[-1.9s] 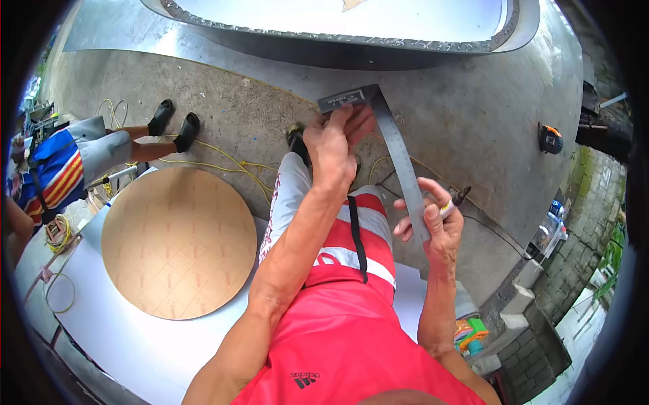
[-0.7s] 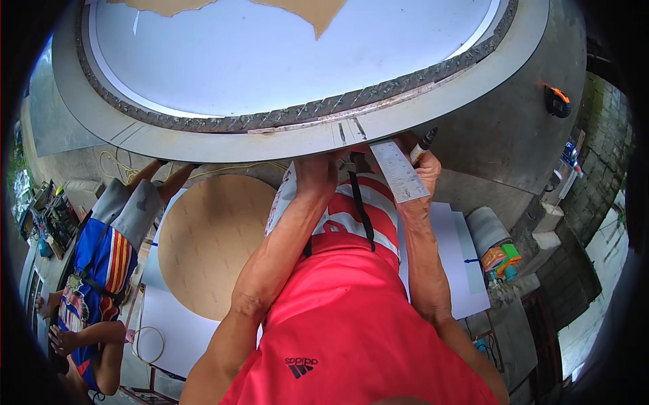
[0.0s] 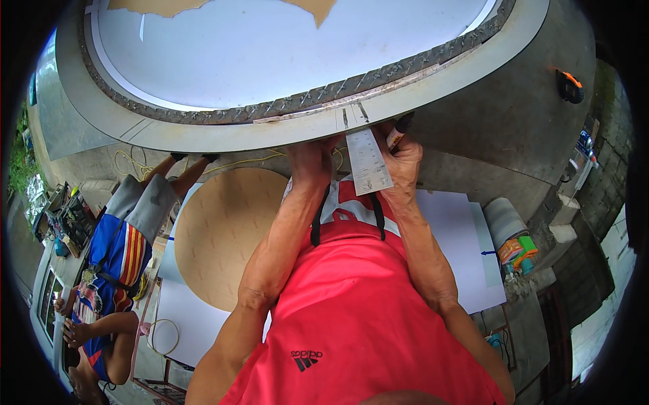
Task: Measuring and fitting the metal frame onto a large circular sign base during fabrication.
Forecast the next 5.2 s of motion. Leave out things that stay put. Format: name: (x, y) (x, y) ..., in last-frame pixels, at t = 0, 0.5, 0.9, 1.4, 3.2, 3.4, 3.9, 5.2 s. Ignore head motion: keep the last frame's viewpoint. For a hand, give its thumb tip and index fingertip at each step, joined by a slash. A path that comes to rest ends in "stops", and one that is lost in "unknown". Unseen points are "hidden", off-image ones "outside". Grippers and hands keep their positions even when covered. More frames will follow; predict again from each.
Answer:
steel try square: (367, 157) (364, 158) (370, 164) (365, 162) (326, 79) (328, 84) (365, 119) (323, 131)
black and white marker pen: (399, 131) (396, 129) (398, 131) (395, 130) (391, 138) (382, 133) (387, 127) (409, 139)
left hand: (320, 122)/(319, 112) (327, 126)/(329, 122) (325, 131)/(326, 130) (327, 131)/(329, 131) (322, 108)/(324, 97) (330, 102)/(333, 97) (324, 101)/(331, 97) (319, 100)/(326, 88)
right hand: (364, 131)/(366, 120) (364, 124)/(367, 120) (367, 127)/(367, 128) (364, 125)/(366, 123) (381, 130)/(363, 111) (373, 126)/(358, 105) (371, 123)/(359, 118) (382, 140)/(380, 129)

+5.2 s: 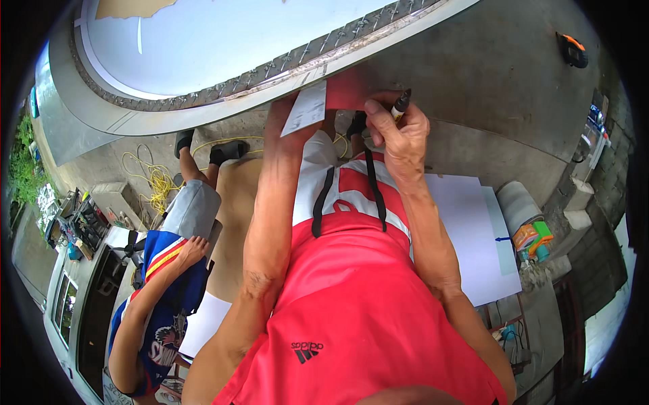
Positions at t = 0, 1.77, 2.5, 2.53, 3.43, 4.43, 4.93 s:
steel try square: (307, 106) (389, 139) (346, 125) (339, 121) (284, 74) (266, 83) (266, 74)
black and white marker pen: (400, 105) (405, 121) (393, 111) (389, 112) (332, 79) (337, 74) (325, 67)
left hand: (300, 75)/(306, 62) (325, 91)/(334, 89) (309, 81)/(323, 70) (310, 81)/(323, 70) (288, 70)/(295, 57) (287, 72)/(292, 61) (276, 69)/(284, 58)
right hand: (368, 108)/(367, 98) (378, 111)/(376, 100) (387, 120)/(386, 107) (384, 123)/(382, 109) (334, 95)/(341, 76) (342, 85)/(344, 75) (332, 77)/(334, 69)

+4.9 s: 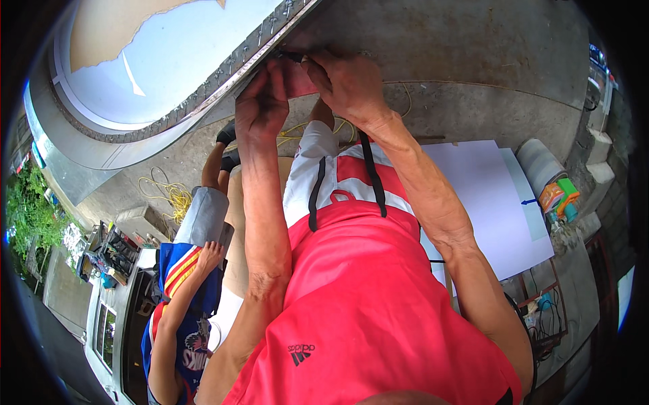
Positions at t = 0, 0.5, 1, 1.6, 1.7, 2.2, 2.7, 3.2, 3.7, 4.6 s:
steel try square: (248, 79) (247, 78) (254, 79) (254, 94) (253, 95) (247, 92) (228, 88) (204, 81) (214, 88) (243, 86)
black and white marker pen: (301, 59) (302, 57) (307, 56) (314, 72) (313, 72) (316, 66) (308, 56) (310, 63) (313, 62) (317, 80)
left hand: (257, 72)/(262, 60) (259, 72)/(264, 60) (266, 71)/(271, 56) (272, 71)/(274, 58) (273, 71)/(276, 58) (270, 70)/(272, 58) (266, 69)/(273, 56) (263, 68)/(267, 56) (265, 70)/(269, 57) (272, 73)/(273, 58)
right hand: (310, 67)/(311, 59) (312, 65)/(313, 59) (317, 63)/(320, 60) (324, 78)/(331, 79) (325, 80)/(333, 80) (324, 73)/(329, 72) (321, 64)/(323, 61) (319, 71)/(318, 67) (327, 69)/(321, 59) (322, 81)/(328, 87)

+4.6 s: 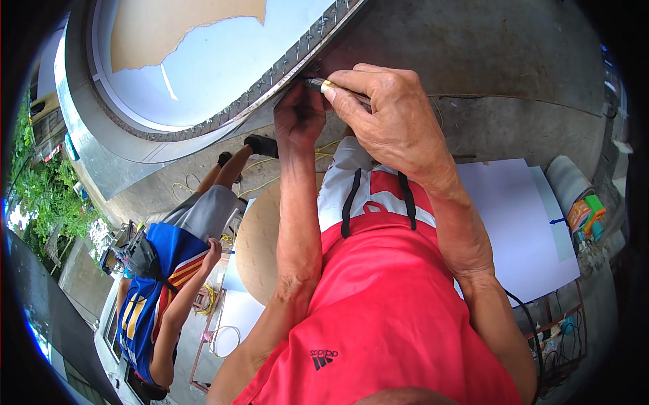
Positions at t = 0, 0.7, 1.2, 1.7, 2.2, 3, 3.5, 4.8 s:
steel try square: (274, 99) (284, 92) (359, 97) (460, 22) (458, 24) (458, 24) (458, 24) hidden
black and white marker pen: (330, 88) (370, 100) (376, 154) (573, 93) (547, 84) (514, 7) outside hidden
left hand: (298, 87)/(299, 73) (303, 84)/(302, 72) (323, 88)/(323, 77) (360, 126)/(369, 122) (353, 136)/(362, 142) (312, 156)/(314, 150) (207, 166)/(215, 159) (204, 141)/(205, 133)
right hand: (332, 88)/(341, 95) (334, 118)/(338, 75) (326, 162)/(341, 130) (565, 90)/(549, 67) (551, 63)/(539, 53) (510, 17)/(506, 4) outside outside

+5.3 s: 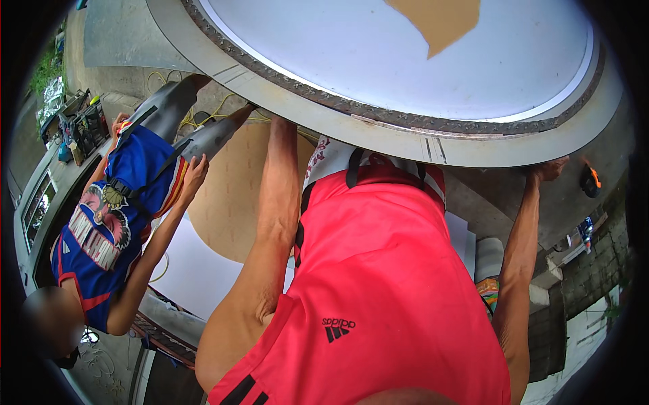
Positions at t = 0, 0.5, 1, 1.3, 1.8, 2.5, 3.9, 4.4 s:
left hand: (268, 68)/(268, 56) (271, 67)/(270, 56) (270, 65)/(268, 53) (256, 57)/(254, 46) (230, 49)/(228, 40) (159, 34)/(159, 27) (273, 105)/(287, 87) (336, 160)/(343, 159)

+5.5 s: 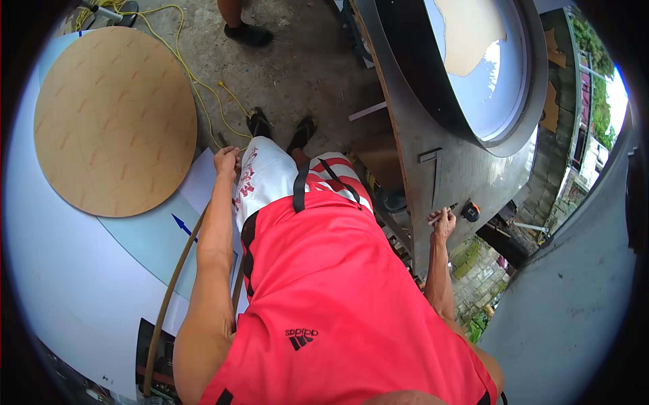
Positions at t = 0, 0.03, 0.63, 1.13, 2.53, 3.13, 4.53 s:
black and white marker pen: (442, 214) (442, 213) (426, 207) (433, 183) (430, 191) (423, 193) (419, 192)
left hand: (238, 147)/(235, 145) (237, 147)/(235, 145) (227, 121)/(227, 120) (271, 104)/(270, 99) (371, 106)/(396, 83) (377, 107)/(408, 90) (381, 106)/(414, 85)
right hand: (445, 207)/(446, 209) (444, 208)/(445, 210) (428, 201)/(427, 202) (430, 182)/(428, 182) (431, 186)/(430, 187) (427, 187)/(425, 187) (424, 189)/(420, 186)

